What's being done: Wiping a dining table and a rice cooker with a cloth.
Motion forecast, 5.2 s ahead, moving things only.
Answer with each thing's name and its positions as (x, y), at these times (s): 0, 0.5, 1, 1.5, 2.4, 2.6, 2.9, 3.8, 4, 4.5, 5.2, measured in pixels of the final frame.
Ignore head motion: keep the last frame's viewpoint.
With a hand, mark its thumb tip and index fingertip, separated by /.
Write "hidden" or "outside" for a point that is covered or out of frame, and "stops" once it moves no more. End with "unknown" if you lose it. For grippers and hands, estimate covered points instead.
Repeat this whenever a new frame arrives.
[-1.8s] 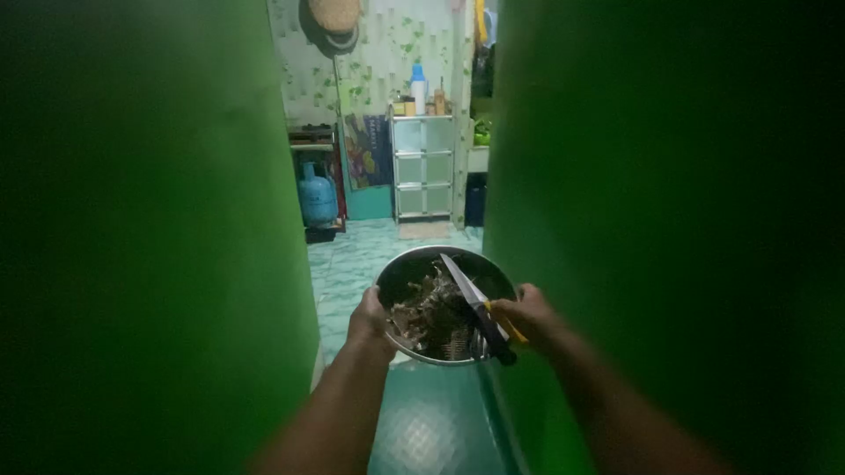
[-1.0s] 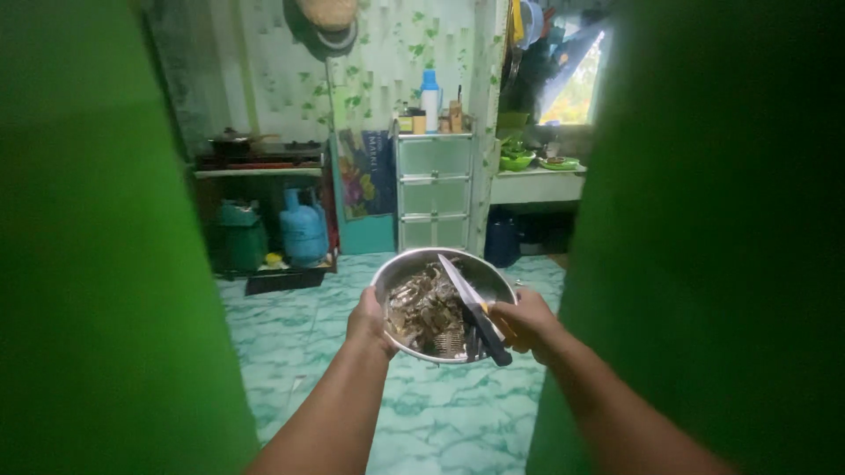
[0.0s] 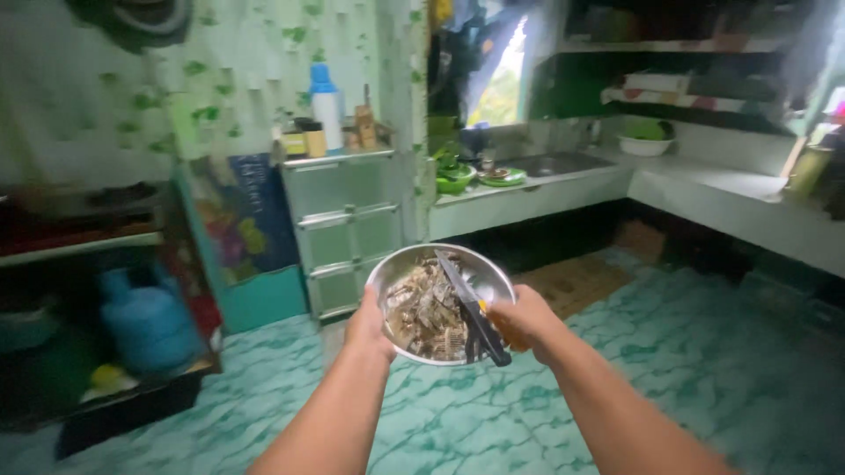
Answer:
metal bowl with food scraps and knives: (440, 303) (481, 230) (529, 203) (571, 180) (586, 156) (583, 145) (577, 143) (554, 154) (552, 160) (541, 176) (546, 176)
left hand: (371, 283)/(395, 284) (439, 226)/(456, 228) (494, 196)/(507, 199) (542, 174)/(548, 182) (561, 153)/(566, 160) (555, 149)/(559, 158) (548, 150)/(549, 156) (528, 167)/(526, 169) (526, 177)/(519, 177) (522, 198)/(521, 201) (525, 193)/(523, 196)
right hand: (487, 309)/(490, 313) (507, 238)/(508, 236) (560, 203)/(560, 211) (597, 181)/(597, 185) (608, 159)/(609, 162) (603, 149)/(603, 152) (593, 147)/(595, 151) (565, 158)/(566, 163) (563, 162)/(565, 163) (552, 175)/(554, 180) (556, 176)/(556, 181)

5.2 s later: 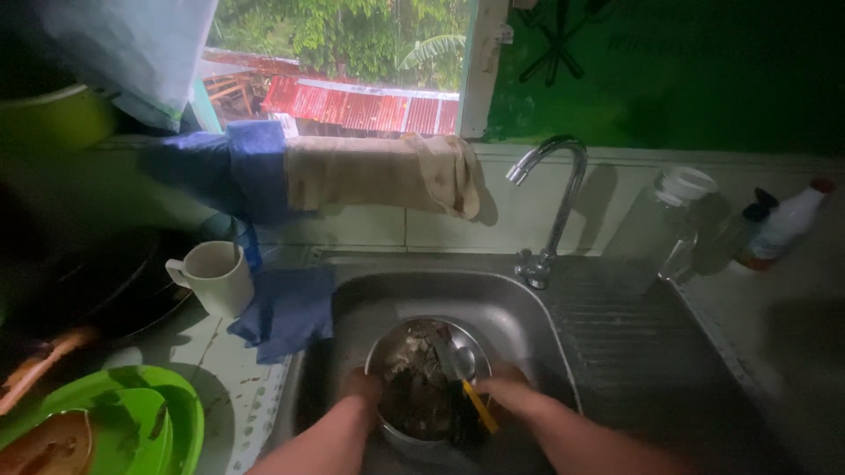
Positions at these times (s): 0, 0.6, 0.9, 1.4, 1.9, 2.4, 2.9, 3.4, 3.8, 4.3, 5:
metal bowl with food scraps and knives: (429, 380) (422, 384) (411, 391) stops
blue cloth: (285, 311) (285, 311) (285, 311) (285, 311) (285, 311) (285, 311) (285, 311) (292, 316) (295, 280) (370, 344) (553, 372)
white mug: (218, 278) (218, 278) (218, 278) (218, 278) (218, 278) (226, 266) (241, 260) (229, 281) (224, 290) stops
left hand: (377, 378)/(379, 375) (391, 336)/(388, 339) (344, 323)/(312, 286) outside outside (195, 294)/(188, 246) (222, 247)/(215, 219) (241, 310)/(226, 277) (240, 254)/(234, 253) (354, 294)/(354, 285) (571, 341)/(566, 322)
right hand: (474, 385)/(480, 388) (451, 357)/(462, 344) (394, 344)/(395, 295) (141, 456)/(106, 374) outside (275, 269)/(266, 239) (313, 264)/(323, 268) (303, 286)/(311, 288) (290, 234)/(288, 238) (340, 344)/(334, 343) (524, 386)/(523, 372)

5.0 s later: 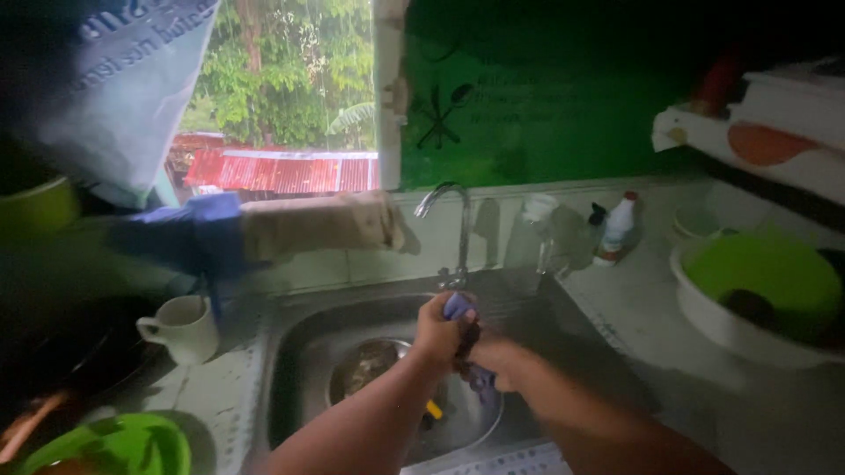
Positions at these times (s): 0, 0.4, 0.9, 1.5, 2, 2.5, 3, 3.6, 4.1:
blue cloth: (467, 338) (469, 320) hidden hidden (264, 337) outside hidden hidden hidden
left hand: (474, 313)/(470, 301) (470, 287)/(466, 299) (462, 288)/(460, 300) (431, 282)/(430, 295) (268, 305)/(249, 310) outside unknown
right hand: (450, 355)/(449, 347) (457, 363)/(452, 353) (427, 340)/(433, 339) (404, 308)/(395, 322) (276, 369)/(260, 353) outside unknown

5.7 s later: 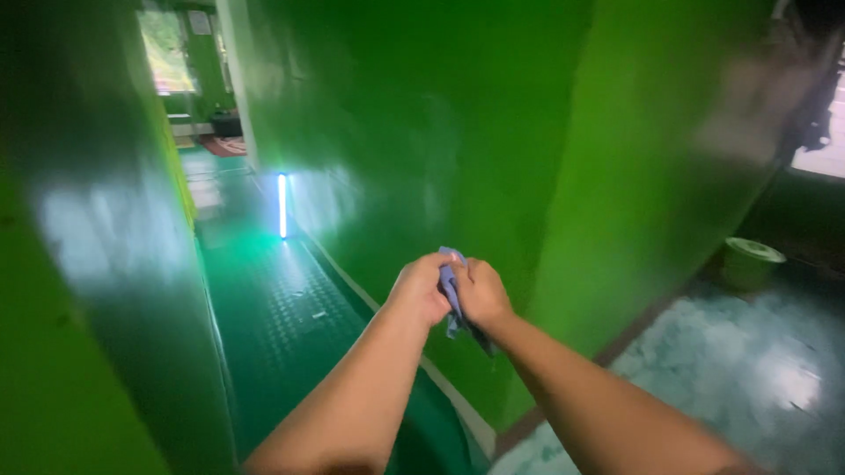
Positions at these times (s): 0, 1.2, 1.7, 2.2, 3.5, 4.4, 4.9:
blue cloth: (456, 293) (322, 161) (288, 155) (260, 121) (232, 101) (213, 100) (206, 98)
left hand: (452, 254)/(454, 256) (313, 133)/(317, 135) (273, 135)/(275, 139) (256, 113)/(253, 116) (227, 89)/(226, 90) (204, 92)/(204, 95) (199, 90)/(199, 92)
right hand: (454, 260)/(457, 277) (310, 140)/(311, 146) (276, 139)/(279, 134) (252, 118)/(255, 103) (230, 95)/(225, 93) (206, 96)/(207, 97) (204, 97)/(200, 92)

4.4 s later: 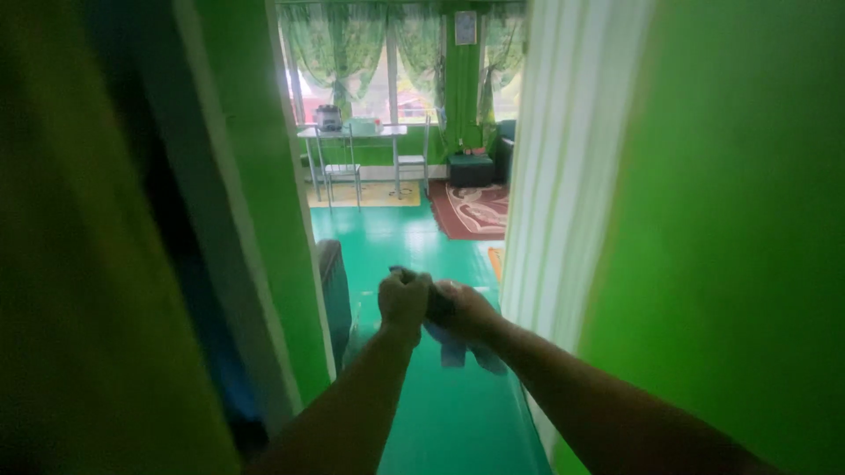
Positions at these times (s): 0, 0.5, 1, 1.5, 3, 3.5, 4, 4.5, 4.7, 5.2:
blue cloth: (449, 323) (432, 236) (416, 195) (400, 182) (392, 141) (396, 132) (390, 122) (390, 118) (394, 112) (400, 133)
left hand: (423, 277)/(421, 284) (419, 207)/(419, 213) (403, 174)/(403, 178) (393, 166)/(391, 168) (388, 129)/(388, 131) (390, 125)/(386, 127) (388, 114)/(390, 116) (388, 112)/(390, 113) (387, 115)/(388, 115) (390, 124)/(390, 126)
right hand: (423, 313)/(428, 305) (428, 236)/(419, 217) (410, 192)/(406, 188) (392, 176)/(390, 168) (393, 137)/(390, 134) (396, 124)/(395, 123) (395, 123)/(399, 122) (390, 114)/(390, 111) (395, 114)/(397, 107) (397, 132)/(398, 131)

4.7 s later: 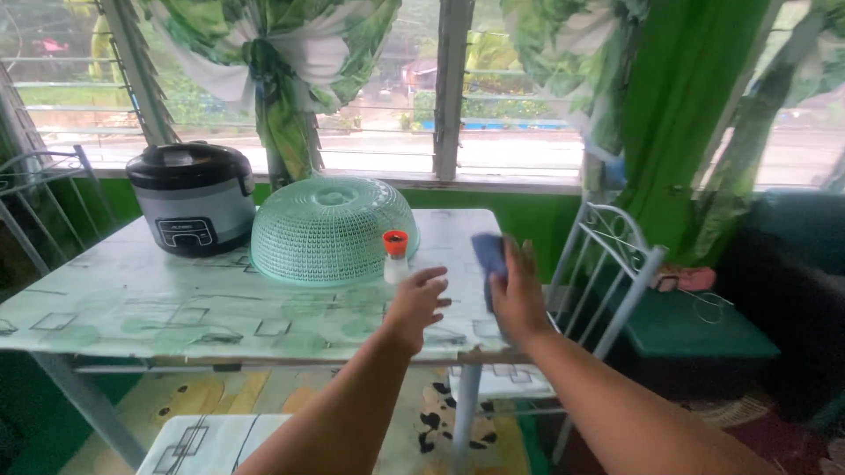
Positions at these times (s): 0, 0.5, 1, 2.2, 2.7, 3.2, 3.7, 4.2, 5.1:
blue cloth: (490, 264) (484, 300) (473, 243) (456, 287) (467, 291) (392, 308) (455, 306) (318, 330) (181, 291)
salt grinder with orange top: (395, 257) (395, 257) (395, 257) (412, 249) (457, 241) (459, 243) (459, 243) hidden hidden
left hand: (442, 282)/(445, 271) (441, 263)/(441, 262) (446, 249)/(446, 245) (427, 257)/(408, 253) (444, 259)/(426, 245) (295, 336)/(285, 336) (266, 351)/(248, 358) (224, 383)/(225, 390) (165, 343)/(114, 353)
right hand: (492, 275)/(508, 234) (470, 301)/(473, 281) (456, 244)/(466, 227) (450, 294)/(434, 276) (453, 290)/(446, 272) (386, 320)/(382, 297) (448, 307)/(447, 286) (299, 347)/(310, 315) (160, 303)/(152, 286)

